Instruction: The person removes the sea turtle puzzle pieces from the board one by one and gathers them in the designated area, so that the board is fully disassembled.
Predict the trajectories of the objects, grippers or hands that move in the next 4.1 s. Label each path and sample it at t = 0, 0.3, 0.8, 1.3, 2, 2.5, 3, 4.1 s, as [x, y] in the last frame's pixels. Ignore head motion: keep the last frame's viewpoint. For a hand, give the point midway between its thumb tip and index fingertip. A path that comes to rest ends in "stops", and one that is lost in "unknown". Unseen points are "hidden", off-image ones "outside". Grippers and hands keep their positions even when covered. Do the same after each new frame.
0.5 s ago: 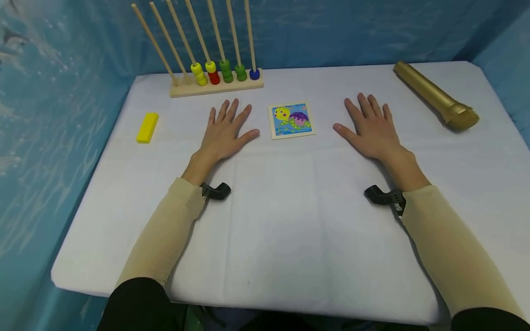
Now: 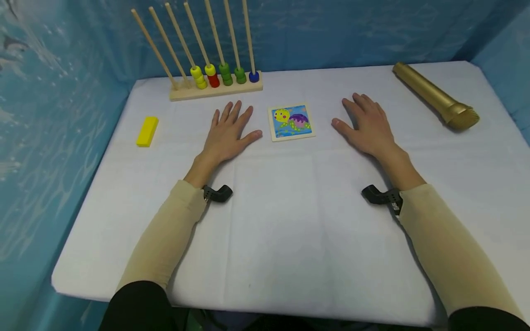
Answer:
left hand: [264, 120] [273, 117] [286, 118] stops
right hand: [347, 110] [332, 102] [307, 100] [301, 109] stops

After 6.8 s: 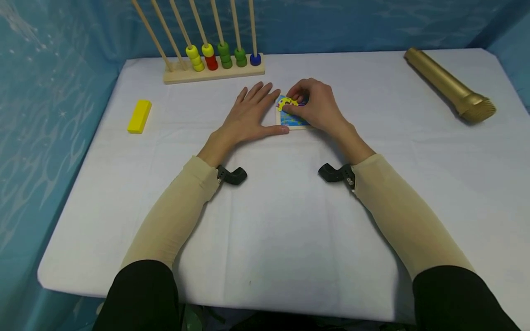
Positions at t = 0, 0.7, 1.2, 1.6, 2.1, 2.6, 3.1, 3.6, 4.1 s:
blue puzzle piece with yellow turtle face: [287, 102] [324, 86] [329, 89] stops
right hand: [295, 101] [338, 75] [344, 77] [319, 92] [307, 99] [305, 97] stops

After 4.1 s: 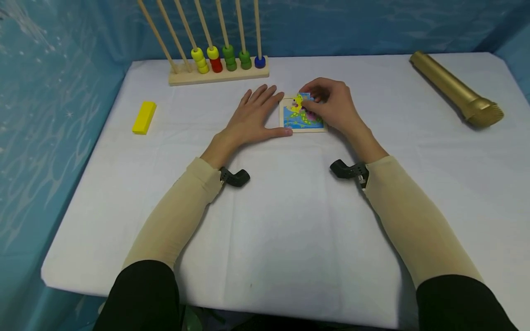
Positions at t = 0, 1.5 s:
blue puzzle piece with yellow patch: [302, 98] [352, 87]
right hand: [310, 97] [369, 75]

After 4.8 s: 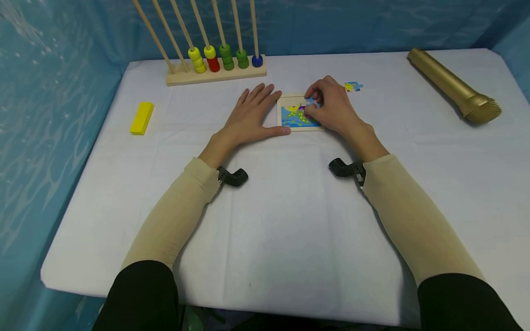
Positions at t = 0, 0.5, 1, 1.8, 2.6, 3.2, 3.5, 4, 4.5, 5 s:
light blue corner puzzle piece: [312, 102] [312, 102] [313, 104] [313, 102] [313, 103] [316, 99] [316, 97] [326, 89] [370, 84] [375, 84]
right hand: [317, 102] [319, 103] [319, 105] [317, 105] [316, 106] [317, 102] [321, 91] [334, 78] [381, 70] [389, 70]

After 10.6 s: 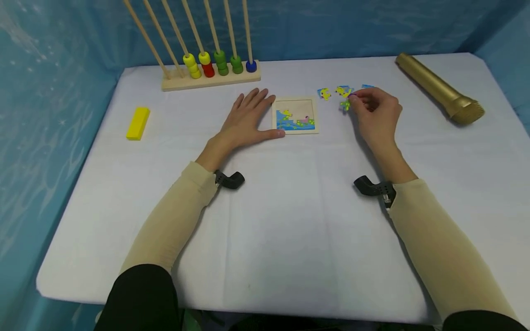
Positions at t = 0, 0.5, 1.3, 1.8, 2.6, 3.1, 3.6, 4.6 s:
blue water puzzle piece with yellow tab: [283, 116] [283, 116] [283, 116] [283, 116] [283, 116] [284, 113] [287, 115] [309, 98]
right hand: [359, 94] [369, 93] [339, 106] [309, 109] [303, 115] [303, 113] [297, 112] [322, 97]

